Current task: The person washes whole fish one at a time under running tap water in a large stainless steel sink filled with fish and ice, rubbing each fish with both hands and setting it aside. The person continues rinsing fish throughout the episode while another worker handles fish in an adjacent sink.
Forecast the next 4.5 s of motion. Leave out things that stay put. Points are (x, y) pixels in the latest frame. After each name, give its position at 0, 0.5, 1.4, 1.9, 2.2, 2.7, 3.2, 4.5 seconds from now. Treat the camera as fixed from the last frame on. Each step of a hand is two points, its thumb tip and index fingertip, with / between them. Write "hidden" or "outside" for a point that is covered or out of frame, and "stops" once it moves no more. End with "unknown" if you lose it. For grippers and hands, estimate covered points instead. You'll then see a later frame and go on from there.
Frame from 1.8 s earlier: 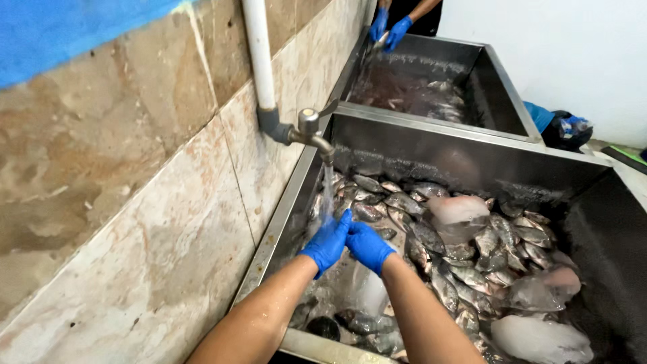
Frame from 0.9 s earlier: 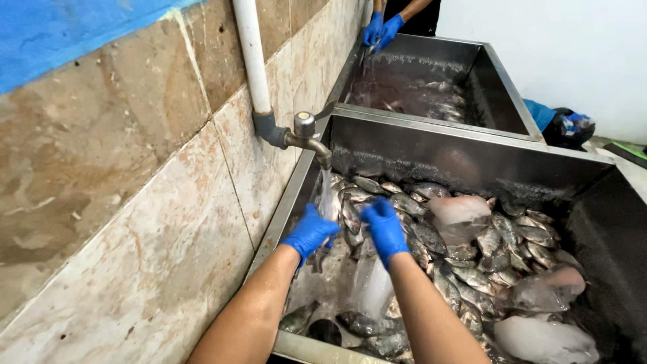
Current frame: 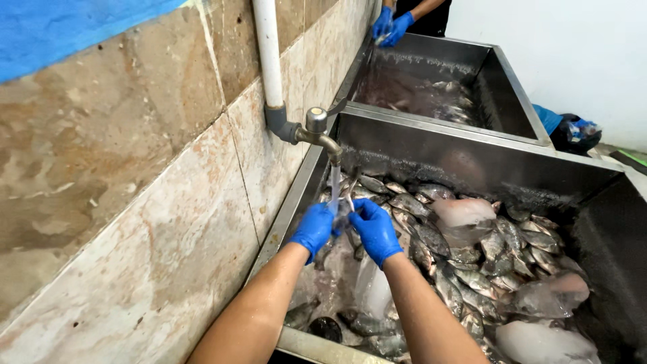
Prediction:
small gray whole fish: (343, 209) (351, 210) (356, 220) (501, 293) hidden hidden hidden hidden
small gray whole fish: hidden hidden hidden (364, 323) (364, 323) (364, 323) (353, 325) (341, 219)
left hand: (335, 204)/(342, 213) (351, 220)/(356, 231) (351, 225)/(348, 221) (329, 229)/(321, 233) (330, 267)/(312, 274) (328, 272)/(313, 268) (340, 284)/(327, 274) (342, 222)/(347, 232)
right hand: (350, 213)/(347, 209) (358, 209)/(358, 210) (361, 214)/(360, 220) (522, 298)/(519, 294) outside (443, 341)/(435, 314) outside/(384, 361) (338, 232)/(344, 228)

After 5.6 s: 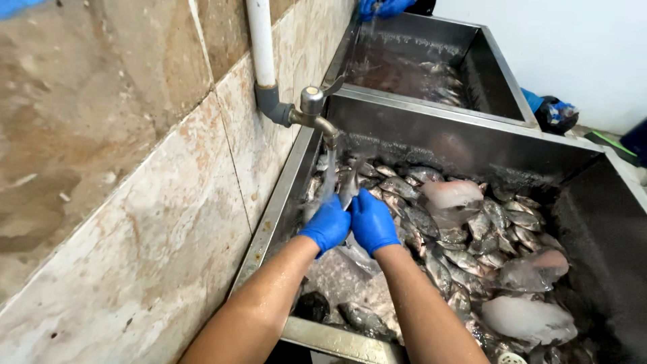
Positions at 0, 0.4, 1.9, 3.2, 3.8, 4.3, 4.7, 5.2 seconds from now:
small gray whole fish: (348, 192) (358, 197) (350, 204) (351, 200) (351, 198) (352, 205) (349, 203) (334, 210)
left hand: (349, 212)/(346, 209) (352, 215)/(351, 216) (338, 194)/(338, 203) (340, 232)/(334, 187) (343, 228)/(339, 187) (348, 230)/(347, 201) (337, 216)/(342, 198) (340, 215)/(345, 213)
right hand: (354, 198)/(358, 197) (357, 208)/(357, 209) (340, 220)/(335, 226) (344, 224)/(352, 230) (352, 212)/(361, 223) (341, 227)/(342, 231) (345, 211)/(359, 221) (349, 205)/(362, 217)

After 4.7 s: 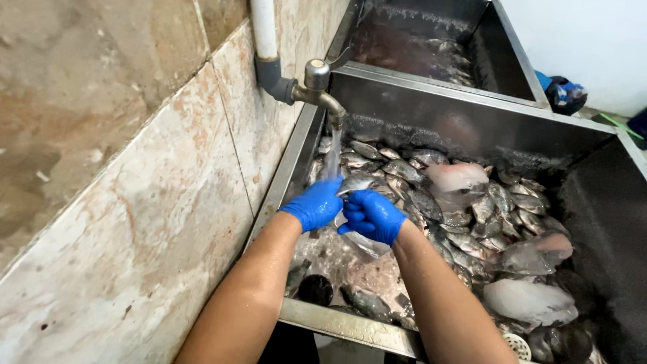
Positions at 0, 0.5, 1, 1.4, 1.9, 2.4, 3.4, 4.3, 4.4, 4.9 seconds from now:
small gray whole fish: (353, 186) (336, 193) (325, 182) (330, 181) (334, 178) (335, 172) outside hidden hidden hidden
left hand: (339, 200)/(344, 181) (343, 198)/(347, 196) (325, 184)/(321, 180) (324, 178)/(316, 186) (325, 169)/(331, 176) (322, 168)/(328, 166) (316, 224)/(297, 237) (314, 233)/(302, 231) (316, 235)/(298, 234) (336, 234)/(313, 237)
right hand: (348, 195)/(362, 205) (352, 188)/(365, 200) (366, 169)/(363, 174) (327, 186)/(333, 188) (341, 173)/(344, 179) (335, 178)/(344, 175) outside (570, 351)/(573, 349) (569, 362)/outside (490, 320)/(492, 318)

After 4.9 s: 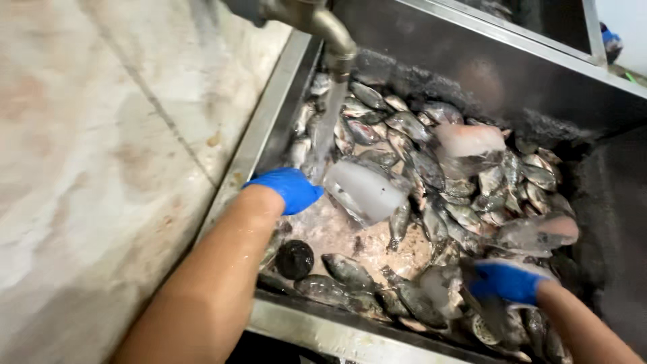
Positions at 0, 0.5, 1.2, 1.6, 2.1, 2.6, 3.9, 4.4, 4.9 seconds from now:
small gray whole fish: (485, 303) (338, 126) (328, 124) (318, 125) (333, 141) (345, 149) (323, 131) (337, 135) (341, 137)
left hand: (323, 192)/(298, 191) (320, 105)/(336, 136) (325, 114)/(336, 136) (331, 133)/(330, 143) (341, 153)/(345, 159) (348, 158)/(346, 172) (321, 123)/(322, 139) (332, 126)/(324, 131) (338, 125)/(332, 120)
right hand: (468, 285)/(471, 283) (337, 122)/(353, 110) (323, 147)/(336, 134) (322, 155)/(341, 156) (336, 157)/(342, 156) (354, 147)/(361, 143) (319, 158)/(319, 150) (321, 166)/(313, 162) (331, 157)/(320, 165)

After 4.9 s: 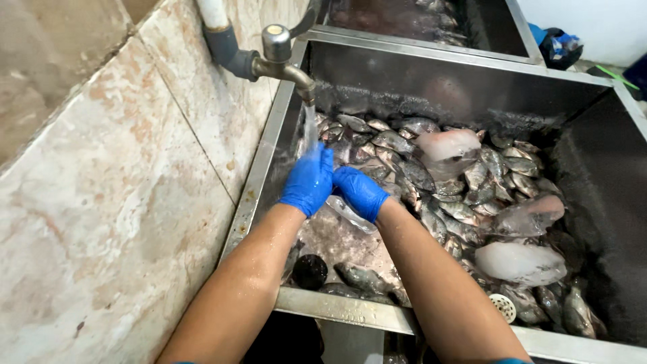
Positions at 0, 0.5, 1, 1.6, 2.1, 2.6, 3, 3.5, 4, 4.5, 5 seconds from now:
small gray whole fish: (335, 162) (332, 158) (323, 159) (321, 155) (326, 156) (320, 160) (329, 161) (336, 161) (334, 164) (342, 165) (343, 163)
left hand: (330, 151)/(325, 148) (324, 152)/(319, 151) (321, 155)/(322, 164) (314, 144)/(319, 156) (325, 173)/(325, 171) (317, 168)/(315, 172) (325, 160)/(323, 165) (331, 165)/(344, 164) (332, 165)/(323, 161) (336, 164)/(331, 165) (337, 155)/(337, 160)
right hand: (329, 180)/(321, 189) (324, 181)/(328, 185) (325, 177)/(331, 174) (324, 166)/(326, 169) (329, 164)/(335, 166) (325, 161)/(334, 166) (333, 161)/(337, 159) (348, 157)/(347, 155) (342, 164)/(343, 165) (351, 156)/(349, 158) (354, 152)/(354, 147)

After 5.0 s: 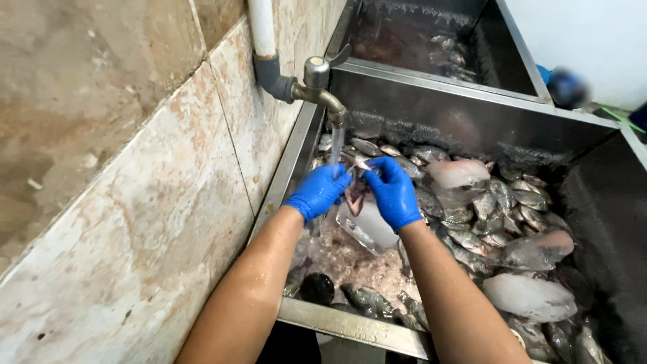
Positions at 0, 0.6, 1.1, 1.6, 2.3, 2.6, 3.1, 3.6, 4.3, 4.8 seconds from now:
small gray whole fish: (355, 185) (362, 177) (364, 173) (369, 173) (363, 178) (356, 195) (358, 190) (364, 192) (359, 193) (331, 184)
left hand: (350, 176)/(349, 181) (360, 179)/(359, 177) (356, 181)/(357, 159) (359, 189)/(361, 181) (358, 194)/(353, 189) (363, 186)/(353, 181) (363, 182)/(351, 170) (357, 178)/(347, 185) (353, 184)/(358, 171) (331, 151)/(331, 158)
right hand: (366, 175)/(367, 170) (365, 174)/(365, 174) (367, 180)/(364, 181) (365, 182)/(366, 180) (366, 189)/(366, 191) (367, 193)/(365, 194) (363, 185)/(364, 185) (369, 188)/(364, 185) (369, 180)/(363, 182) (366, 190)/(364, 188)

